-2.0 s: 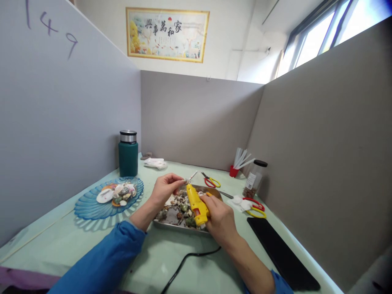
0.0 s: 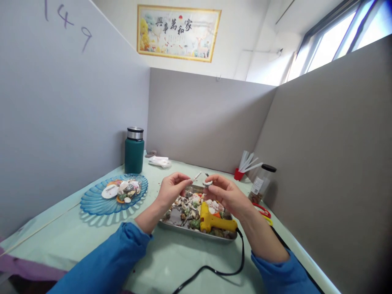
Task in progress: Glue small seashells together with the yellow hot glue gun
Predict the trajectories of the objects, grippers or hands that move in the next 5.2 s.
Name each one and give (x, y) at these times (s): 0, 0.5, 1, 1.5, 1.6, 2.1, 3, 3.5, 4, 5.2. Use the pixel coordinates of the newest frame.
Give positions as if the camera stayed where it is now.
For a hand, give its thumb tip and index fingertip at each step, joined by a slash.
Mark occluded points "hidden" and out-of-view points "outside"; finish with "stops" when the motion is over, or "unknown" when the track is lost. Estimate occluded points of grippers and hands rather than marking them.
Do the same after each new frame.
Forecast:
thin grey shell piece: (194, 181) (195, 182) (197, 183) (200, 186) (200, 186) (200, 189) (195, 187) (195, 186) (197, 189) (200, 187)
round white seashell: (208, 182) (206, 183) (207, 186) (205, 188) (204, 188) (204, 189) (200, 184) (197, 182) (198, 185) (201, 185)
left hand: (192, 181)/(189, 182) (193, 182)/(190, 183) (194, 186)/(194, 185) (195, 190)/(198, 189) (195, 190)/(198, 189) (195, 192)/(200, 191) (199, 189)/(197, 183) (197, 188)/(195, 180) (197, 191)/(196, 183) (199, 188)/(203, 184)
right hand: (209, 188)/(207, 183) (208, 186)/(207, 181) (207, 182)/(207, 187) (205, 182)/(205, 188) (205, 182)/(205, 187) (204, 183)/(205, 189) (204, 187)/(204, 181) (206, 187)/(206, 181) (206, 189)/(202, 189) (203, 190)/(202, 187)

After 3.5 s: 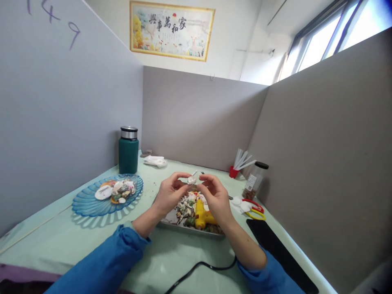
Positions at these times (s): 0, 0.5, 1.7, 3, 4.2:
left hand: (191, 186)/(190, 178) (191, 189)/(191, 181) (193, 186)/(198, 182) (191, 185)/(192, 185) (191, 187)/(195, 187)
right hand: (200, 185)/(200, 179) (200, 187)/(196, 187) (197, 188)/(196, 185) (196, 190)/(196, 186) (194, 192)/(196, 186)

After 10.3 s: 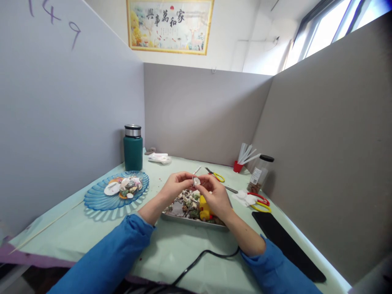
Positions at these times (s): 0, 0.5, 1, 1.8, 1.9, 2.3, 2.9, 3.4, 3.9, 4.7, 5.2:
yellow hot glue gun: (206, 210) (206, 210) (206, 210) (206, 210) (206, 210) (208, 208) (206, 208) (207, 209) (210, 199) (216, 179) (217, 177)
round white seashell: (197, 181) (199, 177) (198, 180) (197, 179) (197, 179) (193, 175) (127, 177) (132, 182) stops
left hand: (196, 182)/(198, 179) (197, 181)/(199, 177) (197, 182)/(197, 178) (197, 183)/(197, 178) (197, 182)/(196, 178) (194, 179)/(191, 175) (126, 177)/(126, 173) (137, 167)/(135, 165) (179, 191)/(185, 189) (181, 189)/(183, 188) (184, 198)/(190, 197)
right hand: (198, 185)/(197, 180) (200, 180)/(198, 177) (201, 180)/(196, 182) (200, 180)/(197, 182) (201, 183)/(200, 186) (214, 216)/(216, 207) (212, 215)/(213, 206) (213, 217)/(212, 204) (214, 203)/(211, 199) (210, 188)/(210, 187) (211, 185)/(211, 181)

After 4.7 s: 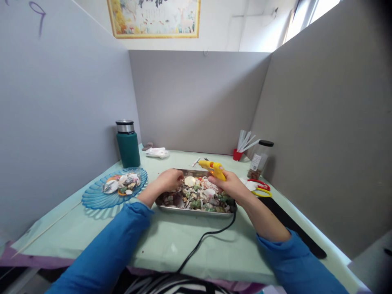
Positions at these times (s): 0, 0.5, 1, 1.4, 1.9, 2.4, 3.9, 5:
yellow hot glue gun: (213, 168) (215, 167) (215, 166) (214, 166) (209, 168) (212, 168) (203, 182) (202, 183)
small pale shell piece: hidden hidden (186, 192) (189, 183) (197, 184) (199, 183) (185, 167) (184, 167)
left hand: (180, 181)/(182, 180) (184, 190)/(190, 188) (183, 197)/(187, 197) (193, 184)/(190, 185) (195, 187)/(198, 186) (197, 184)/(199, 183) (184, 166)/(182, 167) (185, 167)/(183, 167)
right hand: (209, 178)/(208, 177) (209, 174)/(209, 171) (209, 174)/(210, 172) (208, 175)/(209, 173) (201, 184)/(201, 176) (202, 182)/(202, 174) (206, 188)/(201, 182) (207, 189)/(200, 181)

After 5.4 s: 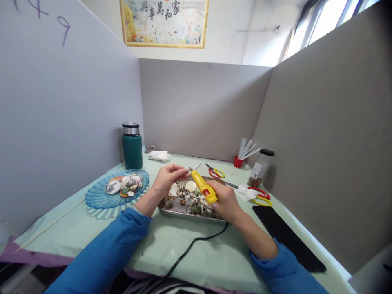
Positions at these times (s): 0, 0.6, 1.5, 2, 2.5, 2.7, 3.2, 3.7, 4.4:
right hand: (209, 195)/(203, 186) (209, 195)/(203, 186) (207, 195)/(202, 187) (207, 194)/(203, 186) (207, 195)/(201, 187) (207, 195)/(201, 187) (207, 195)/(202, 186) (207, 195)/(201, 187) (214, 192)/(214, 182)

